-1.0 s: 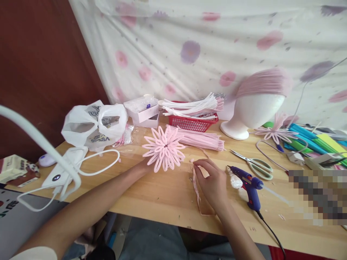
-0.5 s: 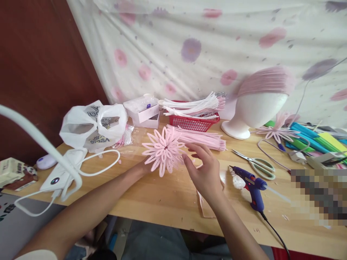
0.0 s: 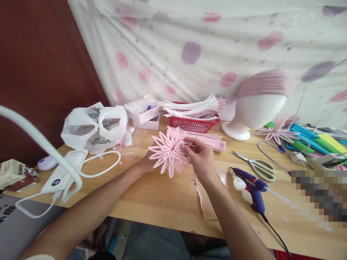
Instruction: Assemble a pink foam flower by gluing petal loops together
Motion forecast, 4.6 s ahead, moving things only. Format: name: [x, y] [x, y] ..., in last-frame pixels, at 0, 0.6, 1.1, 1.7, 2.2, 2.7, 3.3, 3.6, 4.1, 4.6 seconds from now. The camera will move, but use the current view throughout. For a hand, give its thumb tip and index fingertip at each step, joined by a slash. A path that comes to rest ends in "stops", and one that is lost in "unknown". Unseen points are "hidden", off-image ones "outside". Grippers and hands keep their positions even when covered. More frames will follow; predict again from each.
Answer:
blue hot glue gun: [252, 184] [252, 184] [252, 184] [252, 184] [261, 179] [201, 169] [198, 167] [197, 167] [197, 169] [197, 166]
left hand: [179, 156]/[180, 153] [173, 156]/[172, 154] [173, 159]/[173, 156] [174, 159]/[174, 156] [174, 158]/[173, 158] stops
right hand: [180, 144]/[182, 140] [182, 147]/[182, 143] [202, 164]/[200, 158] [245, 191]/[253, 195] [245, 181]/[244, 180] [196, 172]/[199, 182] [194, 171]/[198, 180] stops

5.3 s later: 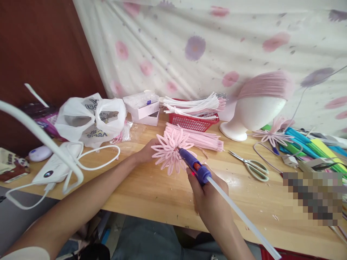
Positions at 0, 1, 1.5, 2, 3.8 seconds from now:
blue hot glue gun: [195, 166] [193, 164] [193, 167] [196, 166] [212, 175]
right hand: [189, 169]/[193, 180] [189, 167]/[193, 179] [189, 168]/[192, 179] [189, 168]/[193, 178] [203, 174]/[201, 178]

